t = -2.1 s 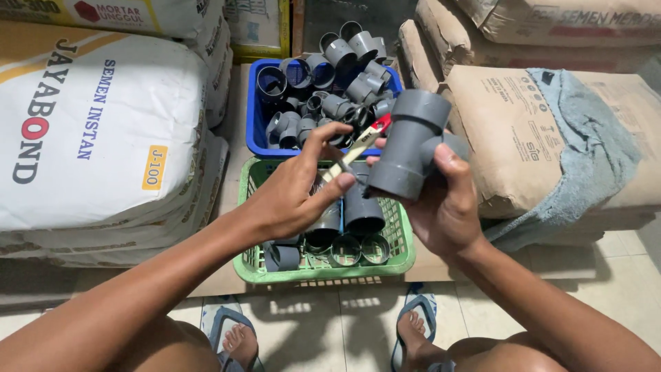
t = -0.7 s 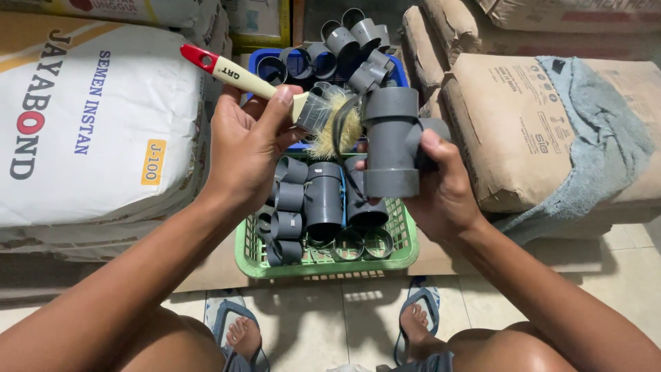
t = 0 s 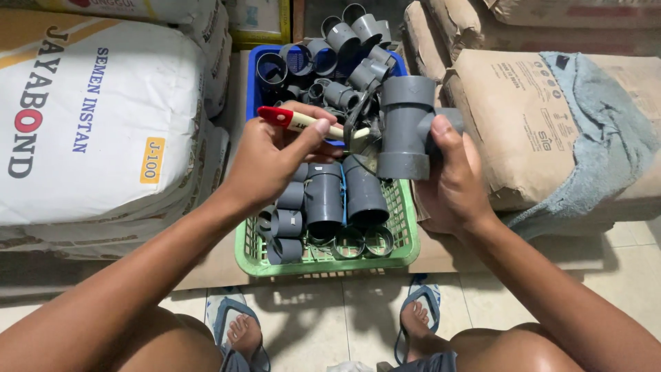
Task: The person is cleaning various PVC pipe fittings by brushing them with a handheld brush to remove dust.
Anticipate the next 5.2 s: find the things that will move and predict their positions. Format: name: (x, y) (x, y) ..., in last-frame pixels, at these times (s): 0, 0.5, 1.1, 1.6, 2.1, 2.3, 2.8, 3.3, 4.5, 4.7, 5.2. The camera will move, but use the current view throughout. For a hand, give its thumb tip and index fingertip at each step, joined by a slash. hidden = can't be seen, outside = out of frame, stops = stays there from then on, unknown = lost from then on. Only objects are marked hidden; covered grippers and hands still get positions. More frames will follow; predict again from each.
paintbrush with cream and red handle: (346, 133) (347, 165) (324, 106) (334, 128) (354, 162) (345, 148) (346, 151) (350, 161) (336, 157) (340, 156) (338, 163)
gray PVC tee fitting: (409, 128) (393, 150) (441, 120) (424, 128) (416, 126) (423, 122) (416, 124) (423, 118) (390, 142) (401, 129) (380, 150)
left hand: (327, 125)/(336, 124) (334, 187)/(346, 175) (307, 131)/(321, 121) (319, 153)/(337, 137) (338, 185)/(354, 175) (331, 171)/(349, 155) (331, 175)/(352, 159) (335, 186)/(358, 167) (329, 171)/(334, 152) (333, 173)/(338, 154) (330, 175)/(338, 158)
right hand: (440, 121)/(435, 128) (388, 169)/(411, 124) (467, 111)/(468, 82) (429, 130)/(446, 96) (412, 145)/(439, 96) (417, 135)/(446, 93) (415, 132)/(442, 94) (421, 127)/(448, 91) (371, 172)/(398, 119) (386, 159)/(417, 106) (369, 178)/(390, 128)

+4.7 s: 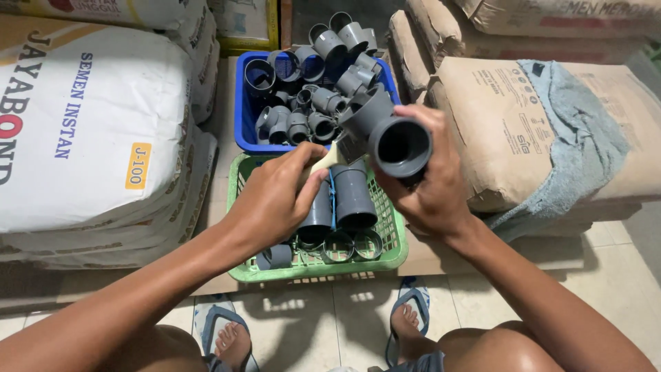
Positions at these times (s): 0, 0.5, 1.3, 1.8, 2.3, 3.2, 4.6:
gray PVC tee fitting: (386, 132) (367, 153) (388, 138) (411, 128) (414, 124) (411, 125) (375, 158)
left hand: (322, 176)/(326, 157) (319, 178)/(326, 161) (316, 169)/(323, 155) (310, 174)/(317, 159) (315, 169)/(328, 147) (318, 167)/(325, 171) (334, 160)/(337, 185)
right hand: (373, 162)/(401, 110) (356, 180)/(376, 131) (376, 163)/(403, 115) (393, 155)/(427, 104) (409, 143)/(421, 115) (410, 140)/(409, 131) (368, 189)/(384, 136)

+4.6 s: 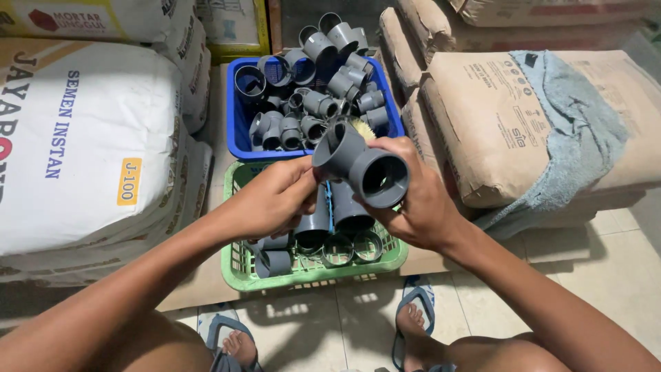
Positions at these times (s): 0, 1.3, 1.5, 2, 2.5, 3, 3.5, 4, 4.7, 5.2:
paintbrush with cream and red handle: (322, 165) (295, 161) (300, 162) (302, 164) (314, 168) (311, 173) (315, 169) (319, 172) (324, 181) (313, 172)
gray PVC tee fitting: (362, 165) (343, 156) (354, 143) (348, 152) (369, 131) (371, 138) (386, 127) (408, 125) (404, 127) (390, 130)
left hand: (320, 169)/(324, 194) (296, 182)/(308, 165) (296, 182)/(306, 154) (297, 183)/(304, 159) (300, 186)/(316, 164) (304, 198)/(308, 177) (310, 192)/(310, 181) (309, 187)/(322, 173) (314, 197)/(327, 185) (303, 187)/(319, 175)
right hand: (356, 197)/(369, 142) (338, 185)/(352, 133) (345, 171)/(364, 121) (344, 181)/(360, 131) (358, 162)/(383, 115) (360, 165)/(383, 115) (373, 160)/(401, 113) (404, 143)/(406, 130) (409, 140)/(403, 145) (399, 142)/(389, 147)

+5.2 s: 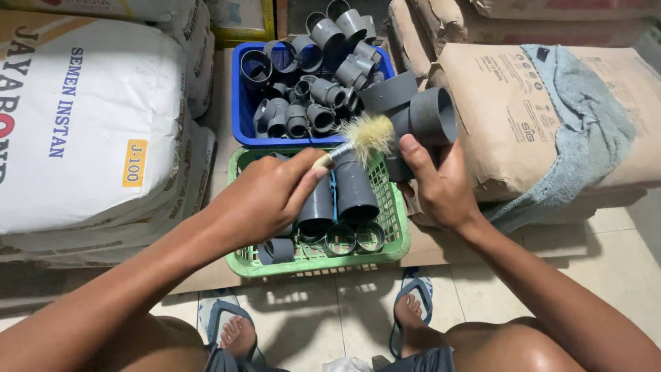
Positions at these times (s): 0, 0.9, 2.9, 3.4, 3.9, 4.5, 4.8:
paintbrush with cream and red handle: (326, 159) (291, 100) (314, 115) (317, 118) (321, 122) (342, 140) (353, 134)
gray PVC tee fitting: (406, 120) (417, 113) (344, 171) (346, 174) (349, 180) (353, 212) (356, 213)
left hand: (317, 173)/(331, 163) (285, 120)/(307, 112) (337, 168)/(327, 129) (342, 173)/(331, 133) (337, 176)/(336, 143) (344, 195)/(352, 177) (341, 193)/(360, 163)
right hand: (414, 132)/(403, 137) (423, 128)/(413, 121) unknown

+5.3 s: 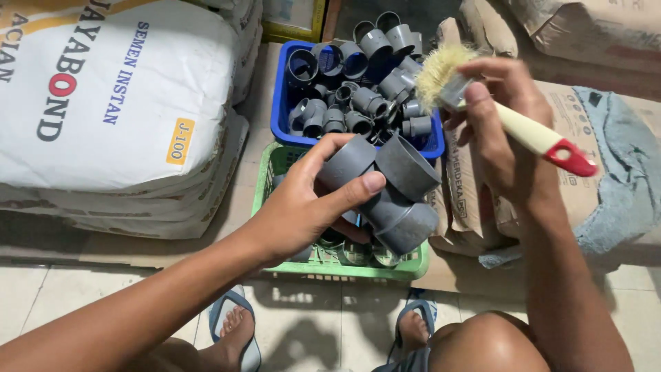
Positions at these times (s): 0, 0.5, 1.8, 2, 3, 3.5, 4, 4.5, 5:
paintbrush with cream and red handle: (491, 109) (600, 175) (452, 215) (437, 222) (414, 235) (425, 230) (409, 232) (413, 243) (394, 211)
gray PVC tee fitting: (382, 190) (365, 165) (362, 199) (352, 192) (349, 190) (346, 191) (360, 211) (368, 224) (366, 216)
left hand: (375, 179)/(370, 153) (362, 155)/(344, 132) (357, 191)/(349, 176) (355, 188)/(339, 171) (352, 193)/(342, 169) (348, 218)/(350, 174) (341, 239)/(372, 194) (359, 252)/(387, 214) (367, 241)/(380, 204)
right hand: (470, 89)/(463, 73) (603, 168)/(581, 141) (449, 216)/(445, 190) (440, 221)/(430, 204) (411, 239)/(407, 214) (423, 226)/(418, 214) (404, 228)/(399, 223) (403, 235)/(402, 244) (588, 343)/(581, 233)

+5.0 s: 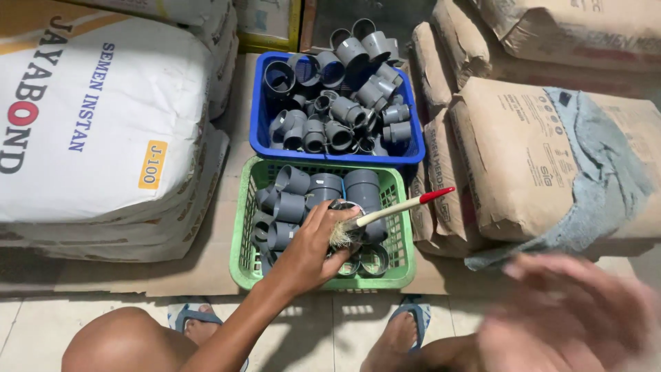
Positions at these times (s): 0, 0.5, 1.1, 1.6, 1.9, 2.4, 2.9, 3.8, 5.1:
paintbrush with cream and red handle: (370, 218) (368, 212) (374, 222) (410, 221) (402, 227) (395, 223) (386, 238) (392, 240) (405, 230)
gray PVC tee fitting: (343, 225) (337, 218) (341, 225) (332, 215) (319, 209) (322, 210) (321, 207) (316, 205) (326, 210)
left hand: (345, 250)/(355, 213) (341, 246)/(347, 210) (331, 250)/(348, 207) (328, 214)/(320, 180) (302, 194)/(304, 185) (303, 197)/(299, 187) (316, 198)/(312, 179) (307, 194)/(288, 184) (302, 192)/(336, 194)

